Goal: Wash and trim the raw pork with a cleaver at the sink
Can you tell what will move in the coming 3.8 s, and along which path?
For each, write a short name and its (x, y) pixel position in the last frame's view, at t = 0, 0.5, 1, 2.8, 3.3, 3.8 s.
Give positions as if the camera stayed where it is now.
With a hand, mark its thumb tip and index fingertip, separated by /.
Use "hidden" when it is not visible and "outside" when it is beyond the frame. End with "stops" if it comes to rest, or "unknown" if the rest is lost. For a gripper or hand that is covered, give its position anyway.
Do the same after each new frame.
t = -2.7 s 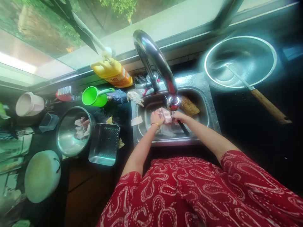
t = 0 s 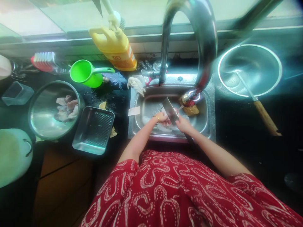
steel cleaver with dark handle: (172, 113) (165, 110) (171, 118) (165, 113) (166, 114) (168, 113)
chunk of raw pork: (166, 120) (169, 123) (170, 123) (156, 119) (156, 119) (160, 118)
left hand: (166, 112)/(166, 116) (167, 120)/(167, 123) (168, 124)/(168, 125) (154, 118)/(151, 125) (155, 124)/(152, 125) (157, 120)/(155, 123)
right hand: (176, 121)/(175, 118) (172, 117)/(171, 116) (179, 124)/(179, 123) (170, 118)/(168, 116) (171, 120)/(169, 117) (173, 118)/(171, 116)

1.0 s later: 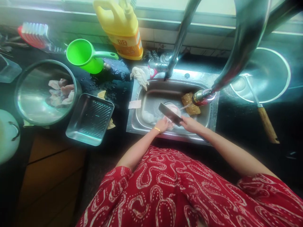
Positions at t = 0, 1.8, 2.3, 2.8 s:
steel cleaver with dark handle: (172, 115) (167, 110) (167, 111) (169, 110)
chunk of raw pork: (170, 120) (156, 115) (157, 115) (160, 114)
left hand: (168, 121)/(168, 122) (154, 113)/(150, 120) (155, 120)/(152, 120) (157, 116)/(155, 119)
right hand: (180, 122)/(179, 122) (172, 115)/(169, 113) (171, 117)/(170, 114) (174, 115)/(172, 113)

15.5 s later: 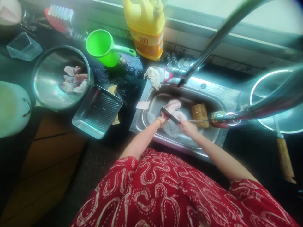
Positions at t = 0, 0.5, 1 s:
steel cleaver with dark handle: (172, 117) (160, 109) (157, 114)
right hand: (178, 125)/(177, 120) (167, 117)/(167, 116) (169, 120)/(166, 116)

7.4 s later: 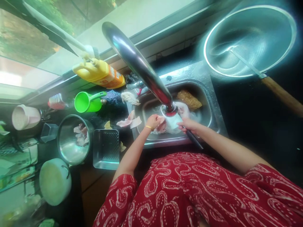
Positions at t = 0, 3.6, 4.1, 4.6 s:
steel cleaver with dark handle: (176, 122) (193, 107) (193, 110) (166, 114)
chunk of raw pork: (160, 124) (155, 116) hidden hidden
left hand: (161, 119)/(159, 121) (147, 117)/(148, 115) unknown
right hand: (175, 123)/(178, 124) (195, 118)/(198, 119) (195, 121)/(198, 124) (174, 121)/(175, 122)

